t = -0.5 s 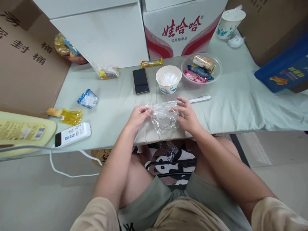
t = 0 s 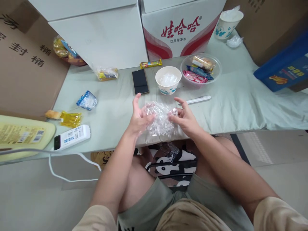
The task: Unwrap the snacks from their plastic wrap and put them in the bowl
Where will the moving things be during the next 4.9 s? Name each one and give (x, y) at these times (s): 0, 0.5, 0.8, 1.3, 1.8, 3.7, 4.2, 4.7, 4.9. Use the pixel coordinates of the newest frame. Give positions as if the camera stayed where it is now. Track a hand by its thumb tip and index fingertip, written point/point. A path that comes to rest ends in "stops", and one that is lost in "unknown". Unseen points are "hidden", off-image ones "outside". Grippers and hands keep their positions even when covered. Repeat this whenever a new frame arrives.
clear plastic wrap: (160, 119) (164, 115) (164, 116) (164, 116) (164, 111) hidden hidden hidden hidden
blue snack packet: (87, 101) (87, 101) (87, 101) (87, 101) (87, 101) (87, 101) (105, 96) (165, 108) (160, 108)
clear plastic wrap: (89, 102) (89, 102) (89, 102) (89, 102) (89, 102) (89, 102) (105, 97) (165, 109) (161, 109)
left hand: (158, 116)/(144, 95) (162, 116)/(162, 109) (160, 115)/(160, 109) (159, 118)/(155, 107) (169, 122)/(162, 106) (150, 116)/(148, 119) (154, 121)/(150, 123) (161, 120)/(159, 108) (161, 112)/(156, 102)
right hand: (167, 117)/(172, 99) (169, 113)/(172, 114) (171, 111)/(172, 108) (172, 116)/(173, 103) (167, 119)/(169, 120) (128, 78)/(121, 77) (107, 104)/(102, 98) (162, 111)/(165, 108) (169, 111)/(167, 106)

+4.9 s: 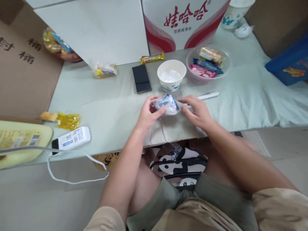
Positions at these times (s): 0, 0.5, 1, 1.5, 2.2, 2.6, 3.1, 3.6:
blue snack packet: (167, 105) (157, 106) (157, 108) (159, 109) (166, 112) (166, 111) (167, 108) (166, 117)
clear plastic wrap: (167, 107) (158, 107) (158, 108) (160, 109) (158, 111) (160, 111) (162, 109) (161, 124)
white pen-shaped craft knife: (205, 96) (200, 92) (174, 110) (195, 99) stops
left hand: (170, 111)/(163, 100) (160, 111)/(152, 94) (162, 114)/(152, 96) (158, 109)/(156, 102) (153, 100)/(149, 105) (139, 105)/(138, 104) (149, 112)/(151, 113) (154, 123)/(152, 112)
right hand: (178, 109)/(175, 104) (200, 97)/(196, 95) (175, 112)/(171, 109) (182, 111)/(177, 105) (173, 116)/(168, 107) (192, 106)/(187, 101) (184, 111)/(180, 113) (177, 118)/(171, 107)

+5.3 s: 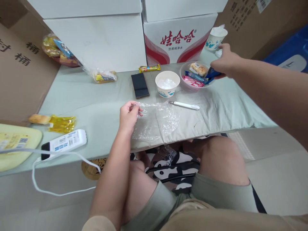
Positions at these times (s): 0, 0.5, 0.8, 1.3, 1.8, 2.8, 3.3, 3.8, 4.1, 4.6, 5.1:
clear plastic wrap: (155, 121) (157, 120) (157, 120) (156, 124) (154, 121) (159, 124) (161, 127) (168, 129) (169, 130) (168, 126) (161, 124)
left hand: (138, 105)/(139, 105) (140, 107)/(140, 106) (140, 108)/(140, 107) (143, 108)/(147, 108) (129, 106)/(129, 102) (139, 120)/(142, 129) unknown

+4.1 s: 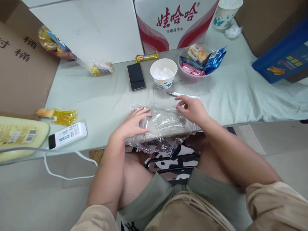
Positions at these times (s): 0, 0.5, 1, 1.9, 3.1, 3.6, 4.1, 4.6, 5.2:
clear plastic wrap: (165, 124) (163, 120) (156, 118) (155, 125) (157, 110) (154, 116) (155, 115) (158, 112) (151, 108)
left hand: (148, 131)/(152, 117) (148, 125)/(149, 113) (142, 121)/(144, 117) (149, 111)/(144, 111) (149, 103)/(154, 104) (152, 106)/(151, 105) (151, 108)/(149, 110) (156, 118)/(152, 101) (150, 114)/(133, 92)
right hand: (178, 107)/(175, 99) (184, 102)/(180, 97) (171, 112)/(170, 114) (184, 99)/(181, 98) (171, 104)/(166, 101) (160, 114)/(161, 113) (165, 112)/(163, 112) (165, 109)/(165, 104) (168, 109)/(160, 108)

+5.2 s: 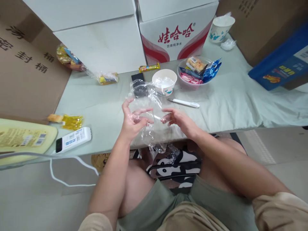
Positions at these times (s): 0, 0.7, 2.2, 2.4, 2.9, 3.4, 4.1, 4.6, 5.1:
clear plastic wrap: (153, 114) (159, 117) (158, 123) (159, 125) (159, 118) (157, 134) (160, 121) stops
left hand: (152, 119)/(136, 100) (155, 118)/(154, 110) (147, 117)/(149, 114) (145, 112)/(151, 112) (152, 114)/(148, 110) (153, 115)/(148, 108) (146, 108)/(152, 110) (157, 115)/(154, 115) (157, 118)/(154, 117)
right hand: (168, 115)/(161, 114) (171, 116)/(165, 107) (174, 125)/(170, 114) (175, 129)/(171, 113) (166, 130)/(158, 132) (165, 126)/(166, 119) (166, 116)/(166, 116) stops

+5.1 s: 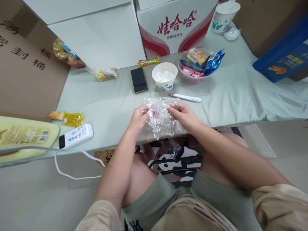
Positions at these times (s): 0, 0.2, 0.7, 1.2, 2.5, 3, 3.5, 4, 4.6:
clear plastic wrap: (160, 116) (163, 114) (166, 112) (170, 108) (164, 116) (160, 119) (160, 109) (161, 114) (158, 111)
left hand: (157, 112)/(155, 112) (154, 111)/(153, 112) (155, 108)/(153, 115) (157, 114)/(151, 107) (157, 110)/(154, 108) (154, 109)/(148, 110) (158, 113)/(146, 96) (154, 109)/(156, 109) (153, 112)/(154, 111)
right hand: (165, 108)/(168, 111) (168, 105)/(170, 109) (173, 99)/(173, 105) (180, 95)/(177, 102) (172, 101)/(169, 106) (163, 117)/(164, 114) (169, 107)/(170, 94) (168, 114)/(161, 110) (166, 109)/(163, 109)

